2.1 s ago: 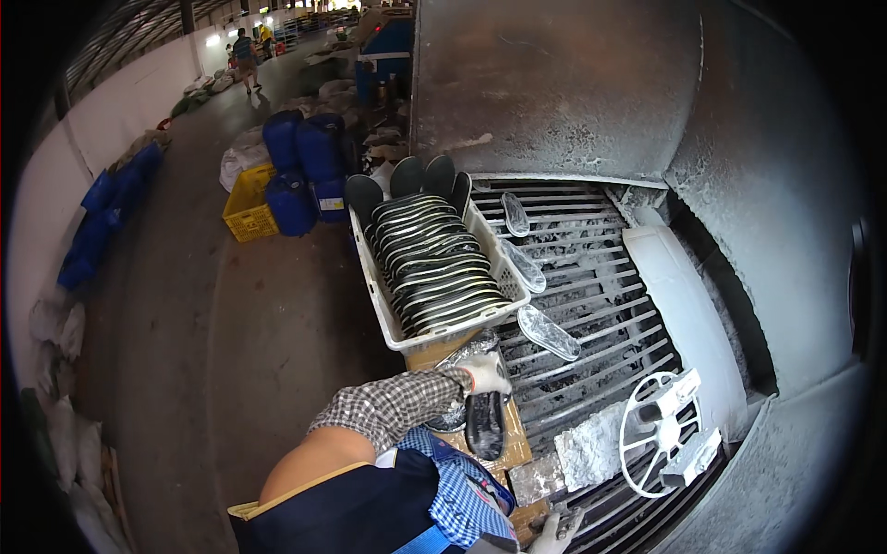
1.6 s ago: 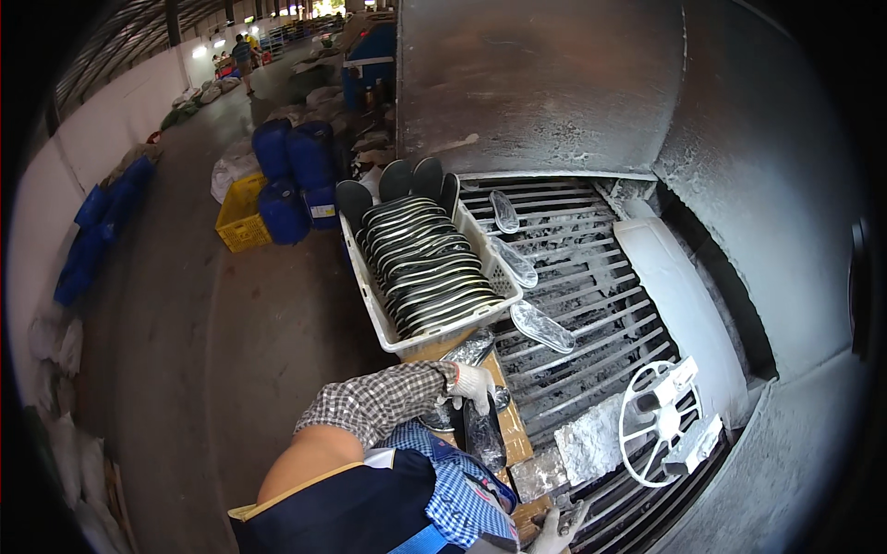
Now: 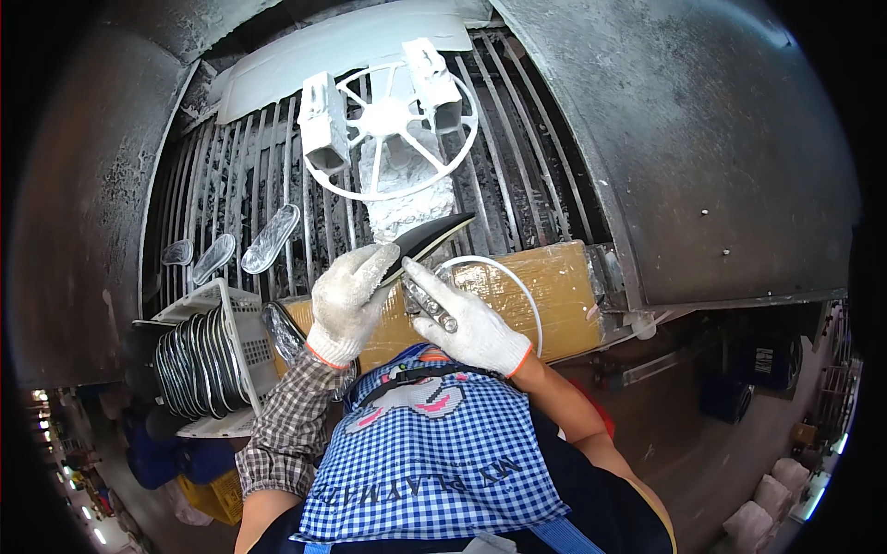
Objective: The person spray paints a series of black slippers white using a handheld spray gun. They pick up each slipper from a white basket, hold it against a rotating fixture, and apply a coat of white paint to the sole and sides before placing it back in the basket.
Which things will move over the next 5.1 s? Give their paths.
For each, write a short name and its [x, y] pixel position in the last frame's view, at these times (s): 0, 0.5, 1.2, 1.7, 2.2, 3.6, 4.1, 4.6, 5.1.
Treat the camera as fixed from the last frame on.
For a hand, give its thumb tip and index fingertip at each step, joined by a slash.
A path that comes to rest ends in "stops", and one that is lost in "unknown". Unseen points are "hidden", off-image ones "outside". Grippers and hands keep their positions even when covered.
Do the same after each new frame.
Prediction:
black plastic-wrapped slipper sole: [416, 245] [415, 255] [425, 253] [428, 250] [434, 257] [372, 67] stops
metal spray gun: [430, 301] [516, 275] [468, 281] [430, 309] [533, 281] [537, 276] [517, 228] [372, 136] [421, 124]
left hand: [388, 284]/[393, 250] [363, 270]/[373, 256] [377, 272]/[392, 263] [384, 268]/[402, 267] [379, 258]/[385, 228] [314, 76]/[307, 76] [296, 168]/[283, 160] [384, 212]/[390, 192] [384, 213]/[387, 186]
right hand: [423, 320]/[414, 253] [499, 287]/[519, 236] [459, 301]/[471, 237] [428, 332]/[412, 270] [514, 288]/[536, 248] [520, 287]/[539, 245] [504, 243]/[516, 196] [358, 163]/[361, 93] [400, 142]/[413, 85]

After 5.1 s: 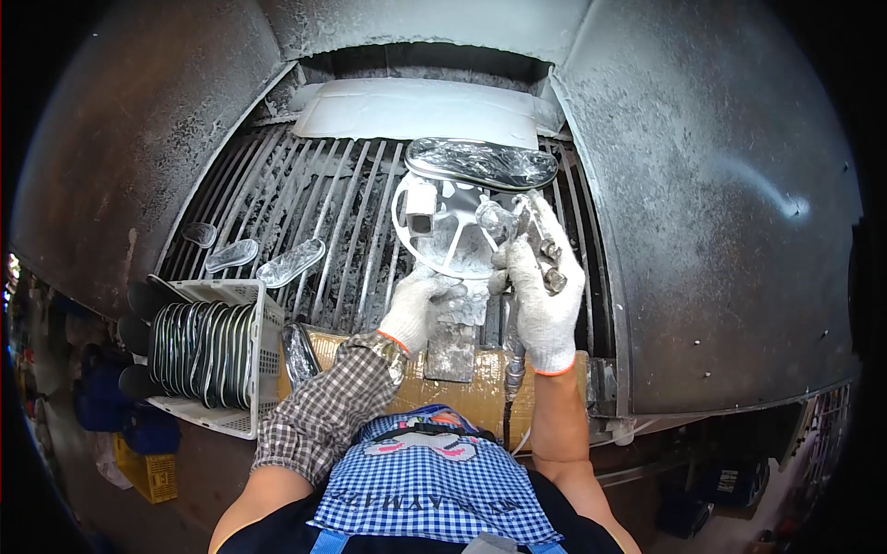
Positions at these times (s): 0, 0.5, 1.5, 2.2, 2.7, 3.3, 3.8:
metal spray gun: [527, 235] [555, 245] [617, 265] [621, 289] [600, 288] [568, 261] [566, 264]
left hand: [443, 285]/[451, 263] [433, 279]/[443, 256] [396, 257]/[407, 241] [427, 272]/[442, 259] [385, 252]/[405, 243] [359, 214]/[380, 220] [363, 224]/[383, 234]
right hand: [511, 245]/[527, 202] [546, 254]/[563, 215] [617, 267]/[629, 237] [624, 296]/[630, 260] [598, 304]/[604, 260] [564, 273]/[570, 233] [557, 275]/[571, 232]

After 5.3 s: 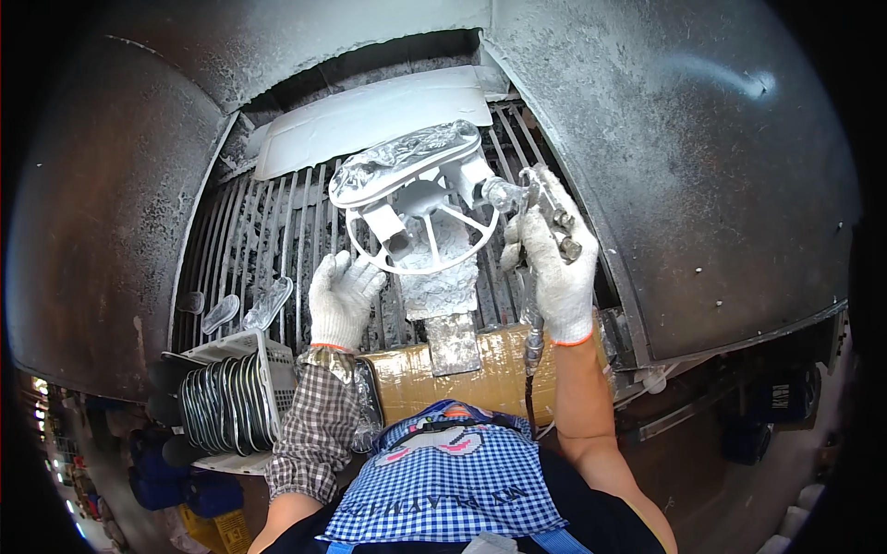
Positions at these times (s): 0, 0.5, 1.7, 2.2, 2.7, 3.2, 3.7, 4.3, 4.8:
metal spray gun: [534, 205] [581, 210] [583, 245] [553, 259] [505, 238] [547, 207] [510, 239] [561, 299] [551, 341]
left hand: [327, 257]/[348, 255] [319, 248]/[339, 247] [343, 264]/[368, 259] [329, 258]/[346, 256] [356, 273]/[374, 268] [361, 276]/[385, 267] [351, 270]/[378, 257] [397, 265]/[416, 259] [441, 179]/[424, 157]
right hand: [524, 216]/[535, 175] [573, 217]/[586, 179] [585, 256]/[585, 212] [558, 274]/[556, 224] [500, 258]/[503, 208] [540, 218]/[549, 178] [496, 265]/[507, 209] [553, 313]/[564, 276] [539, 359]/[565, 316]

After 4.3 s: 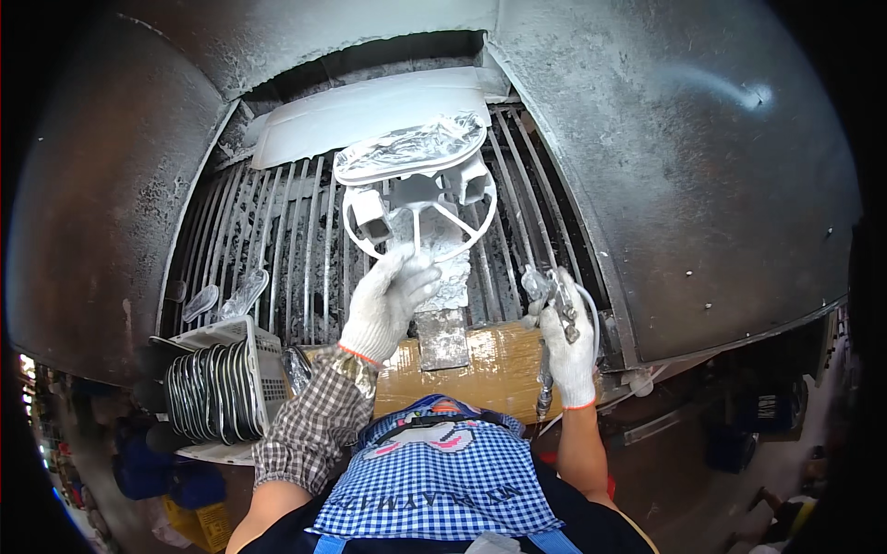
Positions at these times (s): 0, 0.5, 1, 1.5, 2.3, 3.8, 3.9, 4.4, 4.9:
black plastic-wrapped slipper sole: [410, 148] [408, 150] [275, 202] [340, 311] [282, 283] stops
black plastic-wrapped slipper sole: [353, 391] [353, 391] [353, 391] [353, 391] [353, 391] [426, 321] [440, 315] [456, 301] [454, 300]
metal spray gun: [553, 295] [542, 338] [527, 342] [513, 337] [509, 345] [485, 341] [477, 341] [449, 352] [494, 311]
left hand: [393, 254]/[412, 250] [440, 174]/[425, 151] [261, 207]/[260, 191] [332, 313]/[334, 306] [311, 329]/[305, 318] [378, 332]/[397, 328] [390, 326]/[409, 323] [407, 314]/[424, 314] [409, 313]/[427, 301]
right hand: [545, 308]/[557, 273] [529, 355]/[556, 314] [515, 359]/[520, 337] [503, 355]/[506, 336] [497, 355]/[501, 346] [471, 357]/[485, 308] [465, 357]/[480, 305] [444, 371]/[443, 316] [483, 326]/[496, 280]

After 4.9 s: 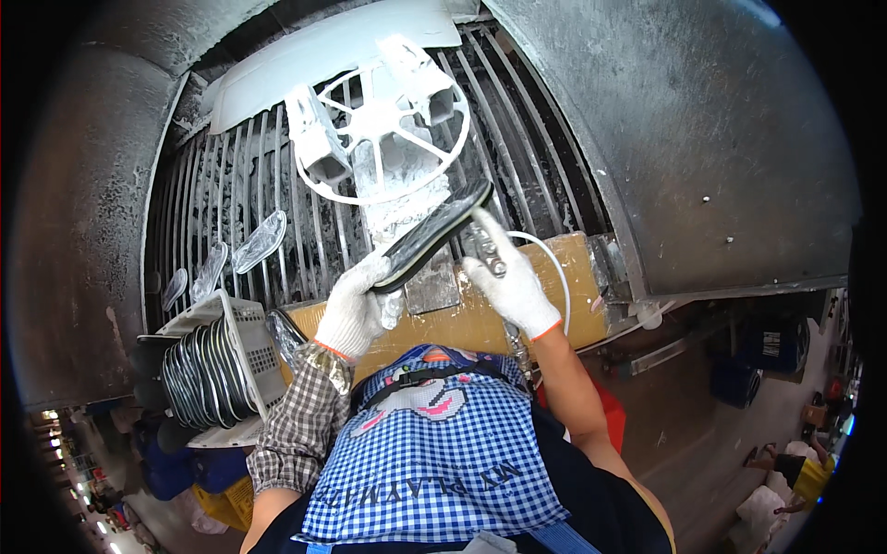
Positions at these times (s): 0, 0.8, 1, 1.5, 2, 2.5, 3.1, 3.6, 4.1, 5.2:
black plastic-wrapped slipper sole: [431, 238] [337, 58] [345, 65] [351, 70] [348, 74] [348, 74] [350, 77] stops
metal spray gun: [481, 245] [540, 266] [543, 264] [541, 264] [524, 236] [367, 179] [420, 137] [421, 149] [486, 122] [556, 105]
left hand: [381, 259]/[403, 241] [263, 81]/[272, 65] [278, 82]/[286, 68] [288, 95]/[283, 90] [261, 139]/[258, 138] [358, 211]/[367, 186] [364, 208]/[377, 188] [363, 209]/[376, 189] [356, 208]/[372, 185] [325, 211]/[342, 192]
right hand: [470, 264]/[480, 209] [524, 271]/[539, 240] [525, 269]/[541, 241] [526, 272]/[541, 240] [517, 247]/[527, 205] [368, 219]/[363, 134] [418, 157]/[421, 104] [422, 167]/[432, 105] [468, 143]/[488, 90] [547, 110]/[553, 75]

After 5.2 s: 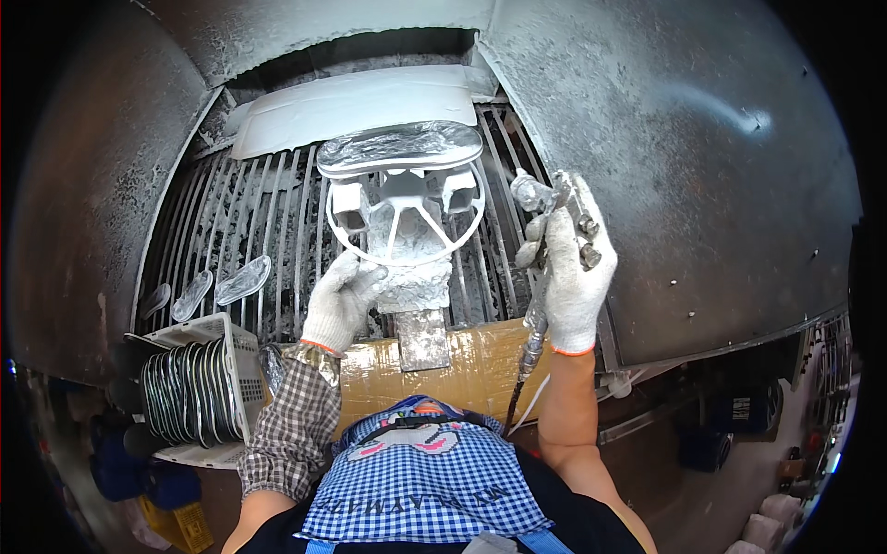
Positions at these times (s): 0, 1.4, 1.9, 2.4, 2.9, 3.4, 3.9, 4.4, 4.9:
metal spray gun: [561, 208] [559, 243] [520, 235] [503, 217] [520, 213] [557, 226] [507, 232] [573, 242] [555, 264]
left hand: [347, 263]/[362, 249] [310, 242]/[324, 235] [298, 221]/[311, 222] [332, 252]/[355, 244] [349, 259]/[368, 251] [352, 258]/[373, 252] [340, 255]/[364, 250] [315, 246]/[336, 240] [361, 260]/[384, 248]
right hand: [556, 213]/[562, 182] [559, 255]/[558, 214] [524, 248]/[522, 206] [505, 227]/[504, 190] [518, 225]/[523, 188] [548, 236]/[569, 201] [497, 253]/[511, 208] [567, 254]/[580, 215] [564, 275]/[567, 231]

